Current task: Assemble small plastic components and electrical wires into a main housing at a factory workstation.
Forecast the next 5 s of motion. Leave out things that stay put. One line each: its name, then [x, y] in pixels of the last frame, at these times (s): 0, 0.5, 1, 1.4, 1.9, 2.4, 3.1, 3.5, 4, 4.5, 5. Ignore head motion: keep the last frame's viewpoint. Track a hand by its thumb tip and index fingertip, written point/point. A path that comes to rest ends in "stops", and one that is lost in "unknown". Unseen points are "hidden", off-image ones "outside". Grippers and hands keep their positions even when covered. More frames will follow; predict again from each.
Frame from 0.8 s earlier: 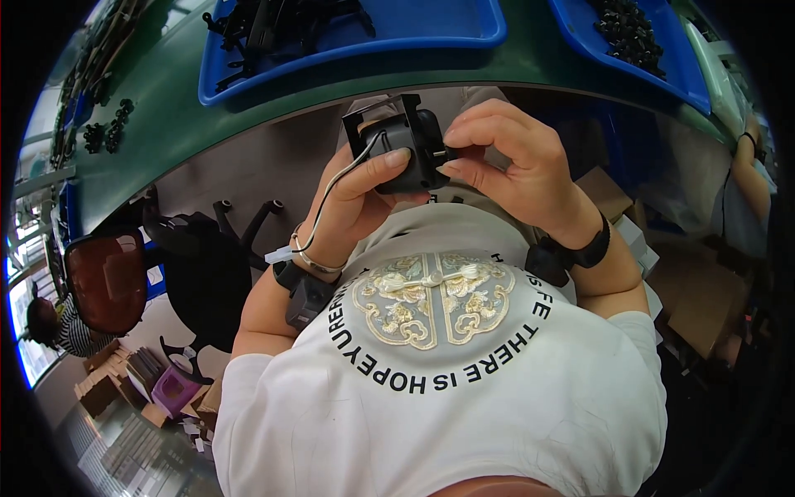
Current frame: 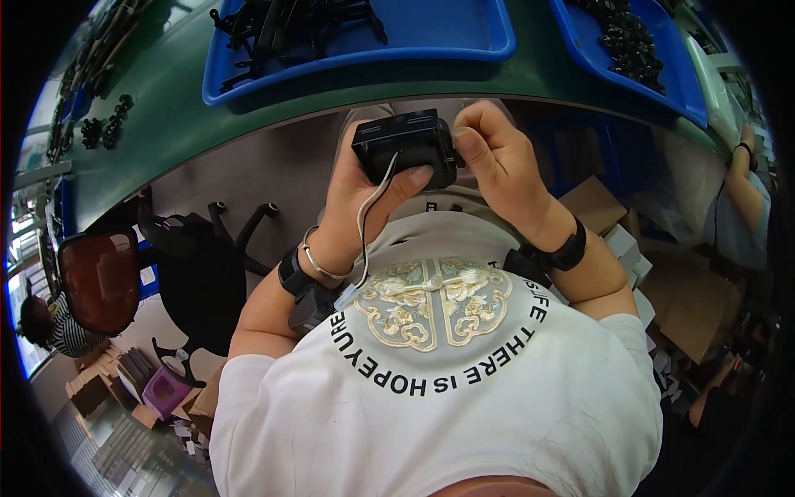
small black knob screw: [458, 158] [444, 154] [454, 160] [453, 152] [447, 153] [447, 150] hidden hidden [455, 148] [451, 147] [447, 145]
left hand: [424, 175]/[405, 127] [411, 152]/[406, 124] [427, 166]/[415, 128] [421, 161]/[407, 122] [417, 162]/[399, 120] [416, 166]/[398, 125] [419, 170]/[395, 131] [422, 169]/[404, 138] [419, 165]/[396, 135] [424, 163]/[400, 126] [411, 168]/[403, 135]
right hand: [448, 144]/[451, 148] [453, 157]/[450, 137] [455, 164]/[463, 153] [462, 153]/[463, 149] [445, 148]/[452, 139] [455, 148]/[452, 140] [445, 138]/[444, 143] [447, 141]/[450, 137] [457, 144]/[455, 145] [460, 138]/[461, 152] [462, 131]/[450, 144]

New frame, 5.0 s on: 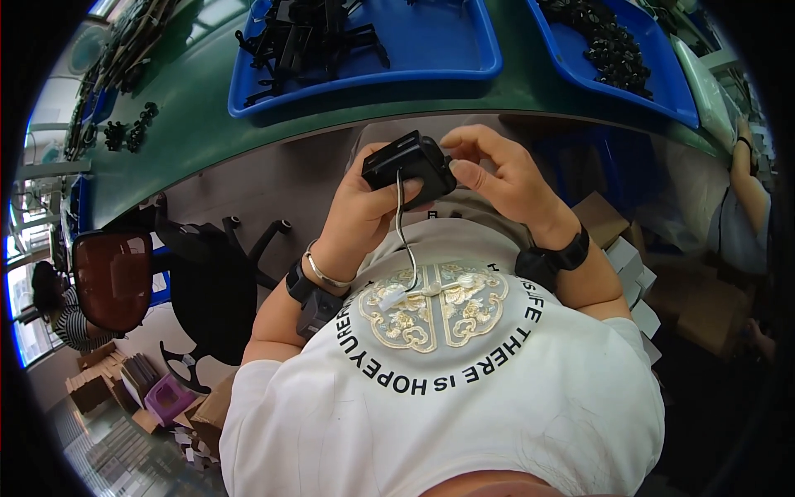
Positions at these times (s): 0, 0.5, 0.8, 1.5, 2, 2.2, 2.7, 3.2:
black plastic housing with bracket and wire: [409, 170] [410, 162] [411, 164] [389, 156] [386, 150] [378, 143] stops
left hand: [416, 182]/[410, 152] [422, 179]/[411, 147] [424, 180]/[413, 149] [403, 167]/[380, 144] [396, 164]/[374, 141] stops
right hand: [461, 146]/[452, 159] [455, 165]/[461, 159] [456, 166]/[459, 158] [452, 208]/[427, 147] [464, 148]/[433, 117] [461, 164]/[430, 130] [456, 180]/[425, 133] [458, 200]/[423, 129]

